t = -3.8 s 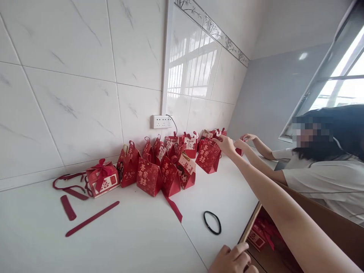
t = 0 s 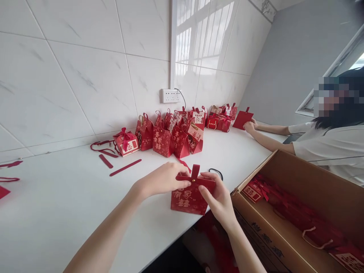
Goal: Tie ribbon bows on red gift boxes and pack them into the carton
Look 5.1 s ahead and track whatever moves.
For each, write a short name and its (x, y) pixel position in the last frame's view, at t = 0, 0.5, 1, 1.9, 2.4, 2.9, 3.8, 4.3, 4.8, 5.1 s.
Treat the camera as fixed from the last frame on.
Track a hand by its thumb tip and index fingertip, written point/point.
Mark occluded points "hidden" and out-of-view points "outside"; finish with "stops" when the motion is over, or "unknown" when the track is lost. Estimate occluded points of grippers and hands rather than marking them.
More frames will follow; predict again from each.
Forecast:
red triangular gift box with ribbon loop: (191, 194) (165, 241) outside hidden outside (197, 256) (188, 217) (186, 208) (185, 206) (186, 211)
left hand: (190, 181)/(189, 184) (154, 208)/(153, 216) outside outside (190, 259)/outside (186, 211)/(189, 222) (187, 191)/(186, 201) (183, 189)/(182, 191) unknown
right hand: (200, 183)/(199, 176) (171, 196)/(172, 196) outside/(162, 254) outside (199, 260)/(201, 245) (199, 215)/(194, 211) (191, 194)/(188, 188) (190, 187)/(186, 187) (189, 185)/(187, 187) (190, 188)/(190, 187)

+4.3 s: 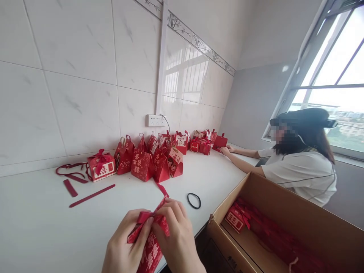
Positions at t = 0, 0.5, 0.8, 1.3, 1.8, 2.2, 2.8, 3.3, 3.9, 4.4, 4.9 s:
red triangular gift box with ribbon loop: (151, 244) (151, 242) (151, 249) stops
right hand: (160, 217)/(155, 217) (158, 215)/(157, 217) (160, 218)/(159, 217) (158, 220)/(159, 217) (162, 221)/(160, 220) (160, 221)/(158, 218) (159, 221)/(158, 221) (157, 220)/(158, 219) (158, 219)/(160, 219) (159, 221)/(159, 218) (159, 223)/(159, 223)

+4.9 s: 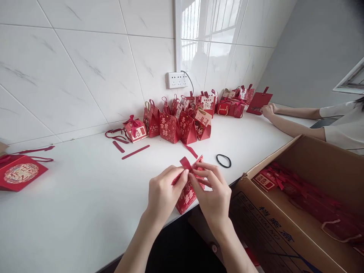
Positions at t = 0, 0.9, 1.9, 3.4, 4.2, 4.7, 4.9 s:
right hand: (193, 174)/(192, 174) (193, 172)/(190, 174) (197, 173)/(193, 171) (194, 172)/(189, 174) (195, 171)/(194, 175) (194, 167)/(199, 158) (194, 168)/(192, 169)

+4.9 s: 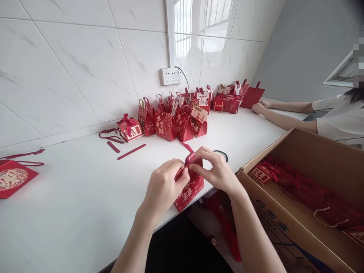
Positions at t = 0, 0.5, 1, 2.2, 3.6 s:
red triangular gift box with ribbon loop: (189, 187) (191, 188) (190, 188) (260, 237) outside
left hand: (184, 169)/(183, 179) (184, 169)/(183, 179) (183, 170)/(183, 177) (277, 201)/(261, 193) (274, 186)/(270, 195)
right hand: (191, 165)/(189, 166) (191, 165)/(187, 166) (189, 164)/(188, 167) (284, 179)/(275, 168) unknown

